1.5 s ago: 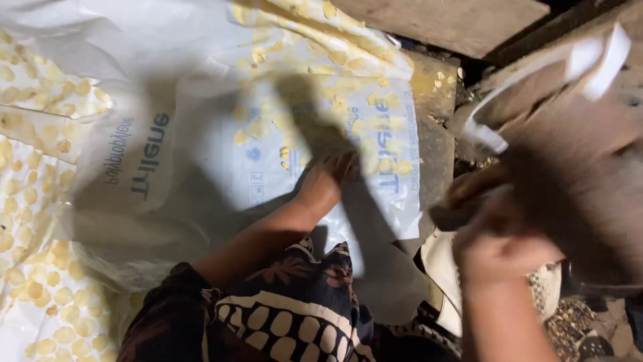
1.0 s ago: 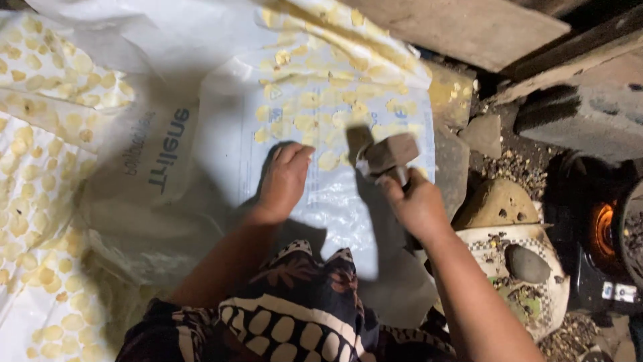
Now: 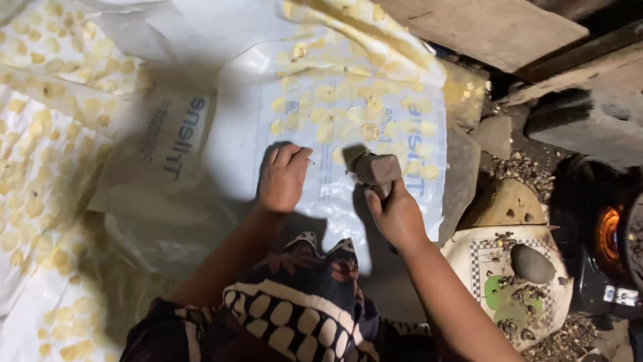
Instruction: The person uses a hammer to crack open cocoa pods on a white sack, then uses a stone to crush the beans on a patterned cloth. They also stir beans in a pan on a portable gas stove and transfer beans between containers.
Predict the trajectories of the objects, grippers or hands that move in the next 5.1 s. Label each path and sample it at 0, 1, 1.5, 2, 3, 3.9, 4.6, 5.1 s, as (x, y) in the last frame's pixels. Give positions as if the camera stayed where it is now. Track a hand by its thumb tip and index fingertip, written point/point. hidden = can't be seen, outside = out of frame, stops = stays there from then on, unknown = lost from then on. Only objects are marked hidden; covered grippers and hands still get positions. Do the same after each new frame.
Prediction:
hammer with brown handle: (379, 173) (351, 181) (359, 172) (491, 141) (370, 159) (399, 189) stops
left hand: (309, 162)/(310, 152) (320, 179)/(322, 154) (291, 172)/(293, 168) (318, 168)/(315, 164) (290, 168)/(268, 134) (352, 174)/(371, 109) (388, 297)/(390, 248) (394, 297)/(400, 250)
right hand: (368, 195)/(388, 188) (339, 192)/(358, 196) (348, 191)/(370, 196) (456, 182)/(477, 158) (360, 185)/(377, 178) outside outside outside

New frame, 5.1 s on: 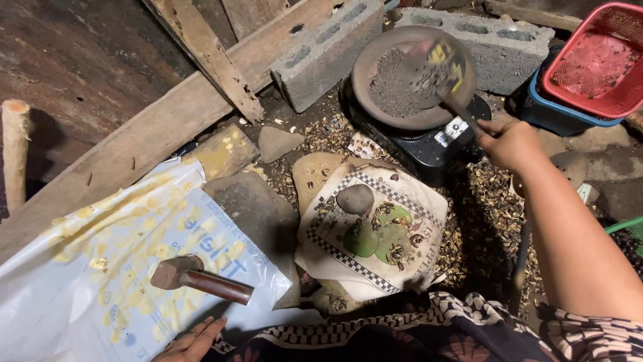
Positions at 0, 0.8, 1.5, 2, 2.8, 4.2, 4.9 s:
slotted ladle with colorful print: (446, 97) (436, 106) (463, 89) (421, 110) (424, 105) (418, 107) (413, 106)
left hand: outside/(225, 318) outside/(220, 317) outside/(220, 318) (220, 356)/(214, 311) (216, 353)/(213, 309) (214, 358)/(209, 311) (217, 353)/(212, 306)
right hand: (475, 135)/(477, 125) (467, 136)/(462, 131) (492, 134)/(493, 113) (462, 139)/(457, 139) (456, 131)/(457, 130) (455, 136)/(457, 133) (432, 137)/(434, 134)

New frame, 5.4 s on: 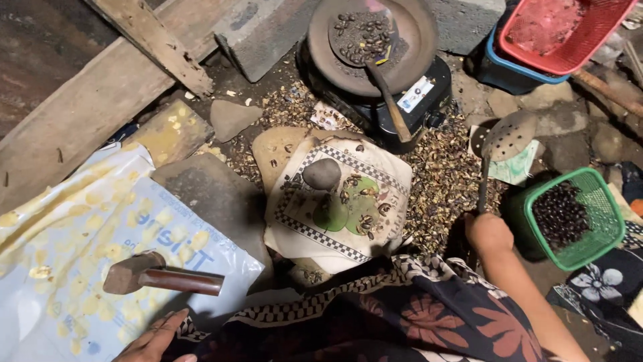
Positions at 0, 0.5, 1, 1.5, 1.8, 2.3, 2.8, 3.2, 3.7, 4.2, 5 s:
slotted ladle with colorful print: (373, 70) (373, 70) (373, 70) (373, 70) (373, 70) (373, 70) (373, 70) (367, 73) (360, 57) (343, 44) (344, 46)
plain metal perforated skimmer: (487, 163) (492, 160) (624, 273) (547, 255) (548, 252) (554, 252) (594, 251) (550, 142) (474, 39) (408, 67) (399, 56)
left hand: (193, 359)/(184, 308) (201, 352)/(194, 306) (201, 347)/(203, 315) (196, 356)/(205, 314) (207, 357)/(203, 306) (217, 351)/(223, 302) (369, 142)/(362, 149) (390, 120)/(400, 126) (350, 124)/(363, 134) (322, 114)/(342, 123) (314, 114)/(335, 125)
right hand: (465, 214)/(483, 226) (489, 217)/(503, 217) (600, 344)/(613, 334) (558, 310)/(568, 316) (563, 298)/(558, 307) (562, 308)/(559, 314) (608, 334)/(603, 334) (595, 222)/(587, 238) (492, 104)/(483, 103) (423, 112)/(430, 110) (410, 129)/(413, 108)

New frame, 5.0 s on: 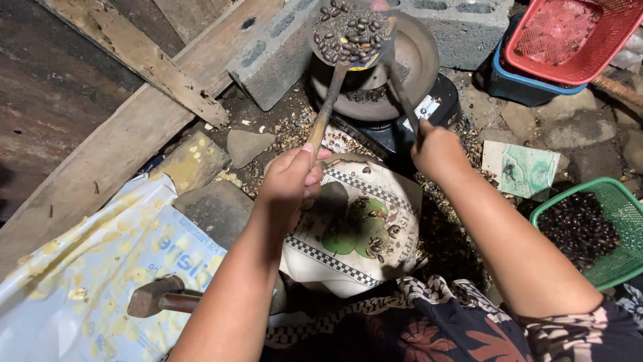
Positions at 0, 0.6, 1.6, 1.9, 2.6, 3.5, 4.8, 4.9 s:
slotted ladle with colorful print: (340, 74) (366, 101) (393, 93) (385, 94) (391, 98) (383, 81) (382, 98) (379, 97)
plain metal perforated skimmer: (394, 80) (611, 222) (591, 230) stops
left hand: (306, 145)/(329, 153) (362, 163)/(372, 169) (329, 218)/(317, 227) (331, 222)/(322, 223) (306, 212)/(301, 200) (311, 213)/(301, 204) (294, 215)/(288, 205) (294, 213)/(284, 203)
right hand: (413, 149)/(415, 127) (564, 288)/(552, 299) (431, 130)/(428, 120) (426, 128)/(423, 119) (441, 140)/(434, 125) (431, 116)/(427, 107) (434, 133)/(426, 121) (428, 136)/(434, 112)

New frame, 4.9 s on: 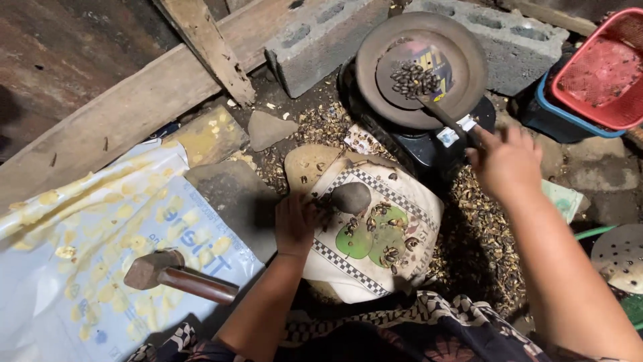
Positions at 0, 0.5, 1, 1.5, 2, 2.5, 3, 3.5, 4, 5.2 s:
round gray stone: (351, 197) (392, 175) (372, 211) (368, 218) (368, 218) (368, 218) (361, 223) (412, 216) (388, 212) (374, 202)
left hand: (311, 206)/(302, 194) (365, 220)/(362, 214) (323, 200)/(314, 184) (359, 214)/(355, 225) (327, 182)/(327, 183) (332, 165)/(335, 163) (344, 189)/(342, 204) (361, 220)/(363, 215) (361, 220)/(364, 212) (365, 221)/(360, 204)
right hand: (467, 151)/(476, 128) (394, 197)/(392, 152) (374, 233)/(372, 200) (467, 149)/(474, 143) (411, 81)/(441, 74) (411, 79)/(415, 80) (366, 242)/(354, 213) (400, 228)/(413, 206) (384, 223)/(389, 199) (373, 211)/(375, 185)

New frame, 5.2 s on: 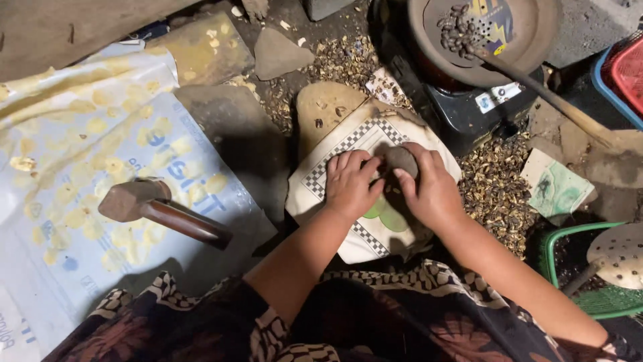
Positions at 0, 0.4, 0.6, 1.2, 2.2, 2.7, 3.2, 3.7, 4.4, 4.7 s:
round gray stone: (401, 163) (396, 156) (387, 167) (398, 168) (393, 172) (384, 170) (382, 166) (366, 171) (360, 167) (367, 159)
left hand: (380, 182)/(379, 162) (362, 173)/(367, 157) (365, 172)/(362, 164) (361, 171)/(367, 162) (371, 179)/(371, 170) (356, 171)/(358, 161) (351, 173)/(354, 160) (348, 171)/(351, 155) (341, 174)/(342, 153) (343, 170)/(345, 158)
right hand: (398, 172)/(406, 143) (393, 169)/(396, 145) (387, 187)/(386, 164) (394, 184)/(401, 159) (391, 188)/(394, 161) (386, 188)/(387, 162) (381, 180)/(386, 156) (373, 189)/(368, 161) (365, 185)/(362, 157) (366, 177)/(370, 152)

